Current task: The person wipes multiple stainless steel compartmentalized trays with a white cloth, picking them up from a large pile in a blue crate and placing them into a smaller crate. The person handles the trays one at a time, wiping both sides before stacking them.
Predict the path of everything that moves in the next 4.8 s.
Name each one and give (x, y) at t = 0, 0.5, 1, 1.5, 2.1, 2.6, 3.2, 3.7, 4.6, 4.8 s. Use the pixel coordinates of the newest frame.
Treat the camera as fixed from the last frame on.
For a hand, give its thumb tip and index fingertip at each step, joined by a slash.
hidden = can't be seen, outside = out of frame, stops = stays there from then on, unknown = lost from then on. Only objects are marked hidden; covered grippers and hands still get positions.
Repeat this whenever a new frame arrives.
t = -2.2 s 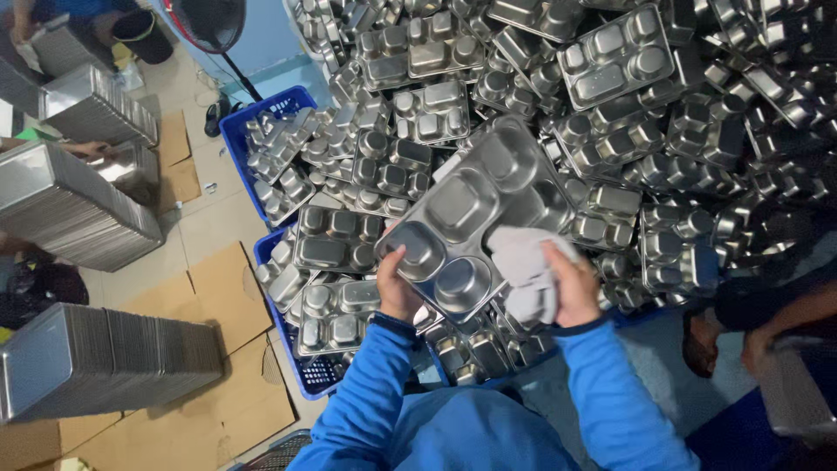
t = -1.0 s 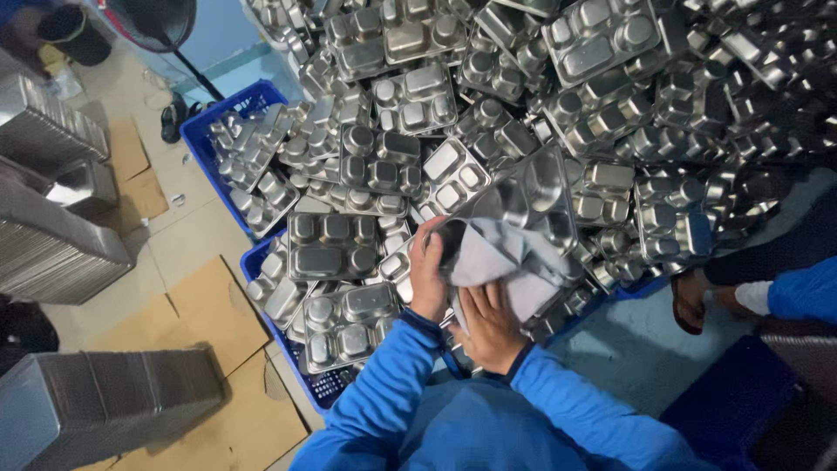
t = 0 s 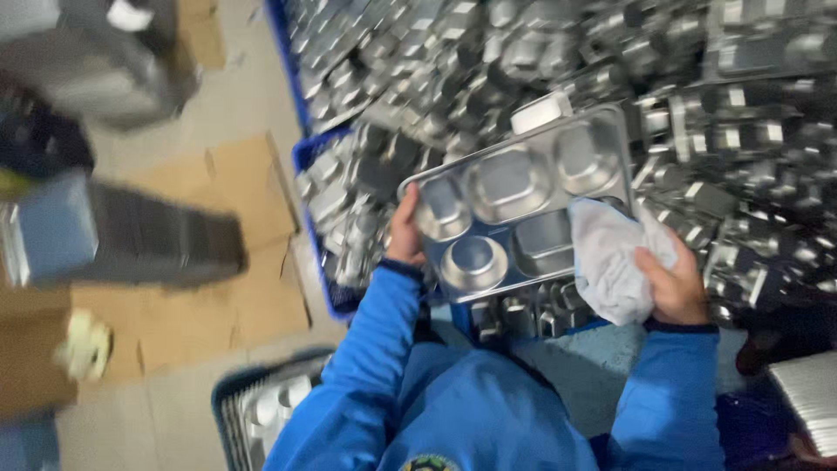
white cloth: (617, 259) (530, 257) (417, 366) (322, 345) (280, 355) (338, 326) (541, 296) (572, 289) (487, 178) (474, 162)
steel compartment tray: (517, 207) (467, 241) (364, 292) (365, 396) (284, 393) (271, 408) (271, 408) (271, 408) hidden hidden
left hand: (412, 188)/(438, 185) (409, 296)/(411, 283) (363, 354)/(342, 343) (266, 461)/(264, 440) (215, 470)/outside (322, 320)/(331, 301) (521, 335)/(516, 294) (568, 293)/(569, 285) (464, 159)/(468, 163) (425, 102)/(434, 83)
right hand: (647, 250)/(646, 221) (532, 246)/(529, 231) (416, 354)/(408, 342) (293, 342)/(291, 340) (276, 346)/(268, 330) (351, 328)/(339, 298) (561, 288)/(556, 272) (587, 279)/(583, 279) (507, 179)/(497, 172) (498, 172)/(491, 164)

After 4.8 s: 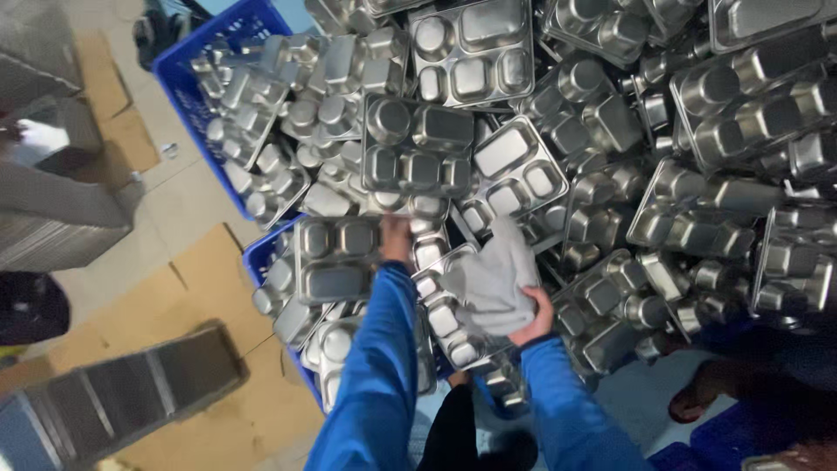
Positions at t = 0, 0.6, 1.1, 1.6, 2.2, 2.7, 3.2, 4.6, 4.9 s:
white cloth: (494, 281) (530, 288) (568, 336) (571, 456) outside (657, 455) (803, 419) (771, 408) outside
steel compartment tray: (416, 147) (463, 162) (541, 265) (546, 261) (518, 231) (542, 230) (591, 291) (538, 321) (585, 308)
left hand: (412, 221)/(416, 196) (460, 205)/(452, 195) (527, 325)/(555, 291) outside/(653, 334) (563, 428)/(593, 359) outside/(609, 408) outside/(661, 459) outside outside
right hand: (530, 292)/(515, 277) (565, 295)/(551, 278) (557, 384)/(580, 335) (568, 464)/(606, 414) outside (666, 443)/(670, 379) (763, 409)/(812, 366) (800, 332)/(740, 314) outside

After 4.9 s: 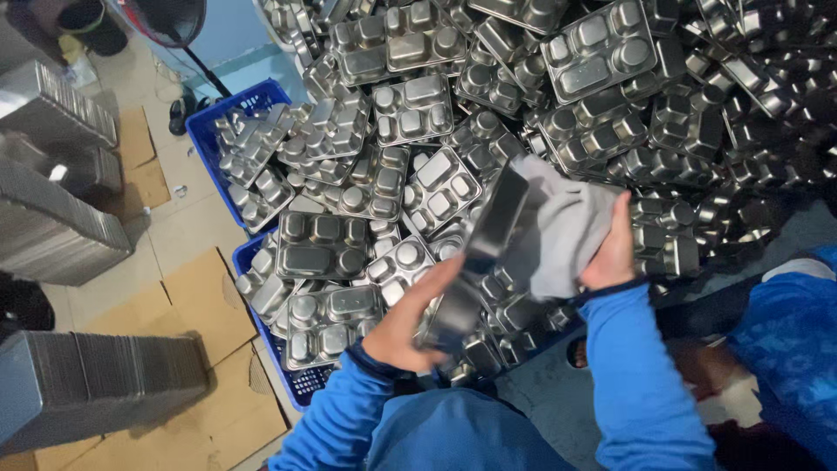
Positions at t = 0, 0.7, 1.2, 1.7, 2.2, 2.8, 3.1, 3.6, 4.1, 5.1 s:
white cloth: (565, 225) (536, 281) (546, 232) (500, 239) (451, 303) (519, 244) (512, 258) (449, 282) (402, 387) (327, 465)
steel compartment tray: (490, 268) (473, 219) (464, 229) (464, 246) (466, 238) (460, 243) (453, 259) (416, 290) (352, 352) outside
left hand: (442, 362)/(464, 268) (391, 280)/(404, 245) (395, 276)/(409, 250) (406, 286)/(414, 253) (399, 274)/(402, 240) (373, 258)/(400, 243) (373, 257)/(392, 255) (377, 292)/(354, 257) (368, 423)/(361, 415) outside
right hand: (616, 201)/(564, 196) (532, 250)/(549, 226) (487, 245)/(496, 228) (444, 281)/(452, 232) (441, 341)/(426, 306) (526, 267)/(522, 202) (522, 247)/(518, 216) (449, 282)/(442, 258) (381, 355)/(379, 345) (313, 470)/(308, 460)

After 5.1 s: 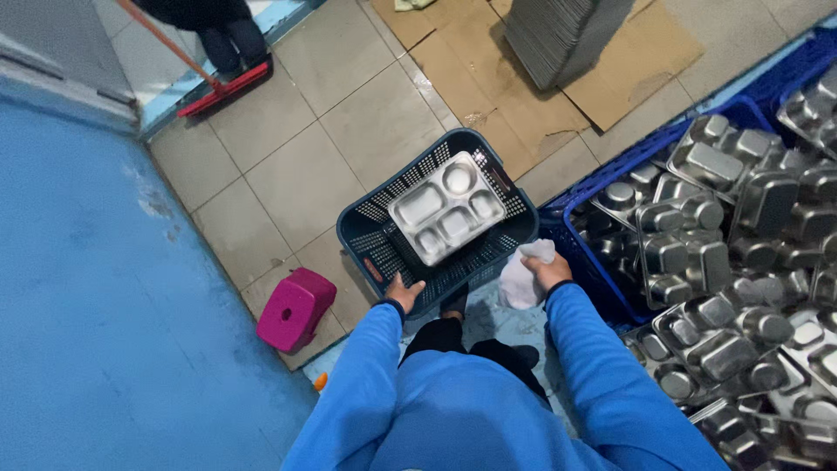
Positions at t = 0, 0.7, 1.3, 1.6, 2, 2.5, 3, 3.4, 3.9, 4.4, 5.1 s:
white cloth: (526, 272) (712, 430) outside outside outside outside outside outside outside outside outside
left hand: (435, 270)/(400, 257) (670, 387)/(684, 364) outside outside outside outside outside outside/(831, 450) outside outside outside
right hand: (523, 260)/(526, 249) outside/(783, 432) outside outside outside outside outside outside outside outside outside

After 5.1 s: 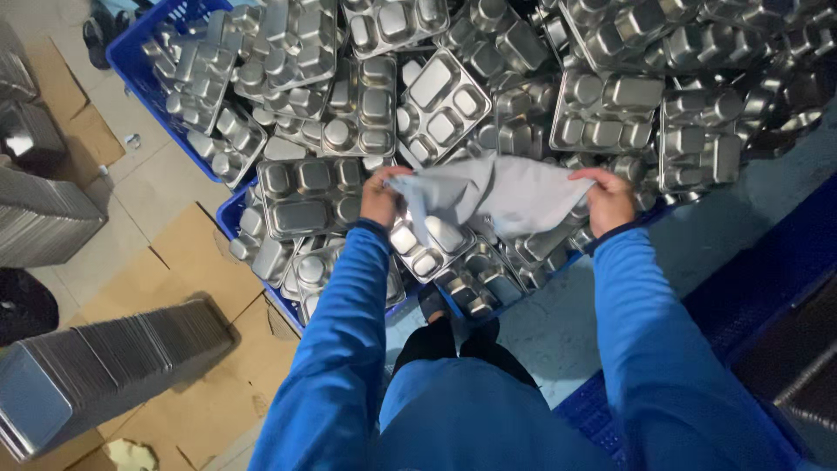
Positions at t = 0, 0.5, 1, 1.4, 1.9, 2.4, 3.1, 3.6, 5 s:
white cloth: (494, 196) (512, 193) (504, 191) (477, 192) (520, 211) (509, 189) (606, 147) (620, 156) (543, 191)
steel compartment tray: (539, 243) (539, 243) (539, 243) (539, 243) (539, 243) (539, 243) (539, 243) (577, 96) (521, 143)
left hand: (398, 189)/(405, 174) (392, 171)/(397, 166) (390, 174)/(398, 171) (479, 211)/(481, 190) (470, 206)/(459, 172) (530, 223)/(534, 190) (541, 174)/(525, 166) (516, 178)/(500, 196) (510, 204)/(510, 201)
right hand: (580, 178)/(575, 172) (633, 172)/(634, 163) (615, 172)/(612, 163) (503, 206)/(502, 191) (552, 187)/(547, 178) (550, 194)/(531, 196) (617, 153)/(608, 139) (645, 158)/(630, 145) (533, 235)/(531, 190)

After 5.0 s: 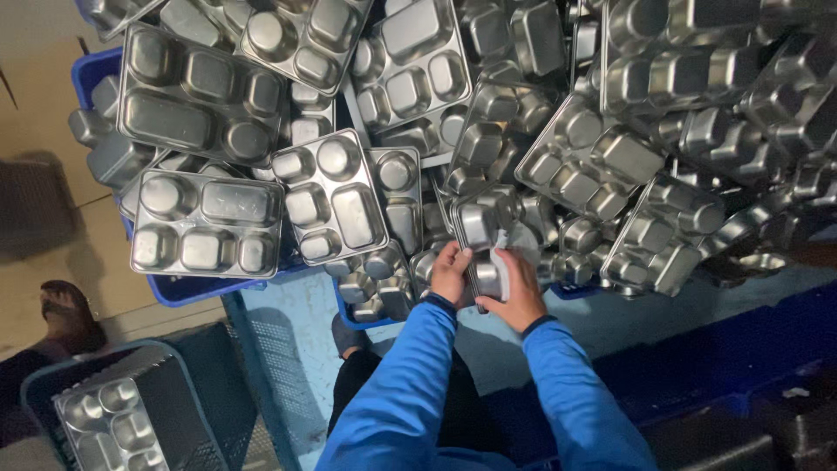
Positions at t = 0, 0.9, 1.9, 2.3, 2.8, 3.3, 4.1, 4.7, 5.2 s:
white cloth: (515, 251) (511, 172) (352, 347) (298, 343) (342, 416) (361, 438) (450, 371) (594, 443) (557, 339)
steel compartment tray: (481, 242) outside hidden hidden hidden hidden hidden outside hidden
steel compartment tray: (463, 242) (353, 164) (246, 274) stops
left hand: (472, 245)/(475, 239) (386, 196)/(400, 183) (346, 263)/(381, 263) (311, 311)/(359, 261) (325, 314)/(340, 241) (297, 333)/(339, 272) outside/(361, 392) (202, 395)/(288, 317) (237, 405)/(320, 333)
right hand: (480, 298)/(502, 244) (462, 257)/(480, 207) (342, 406)/(329, 358) (254, 399)/(295, 323) (311, 466)/(344, 390) (361, 437)/(389, 384) (415, 369)/(430, 327) (520, 436)/(551, 366) (554, 335)/(552, 306)

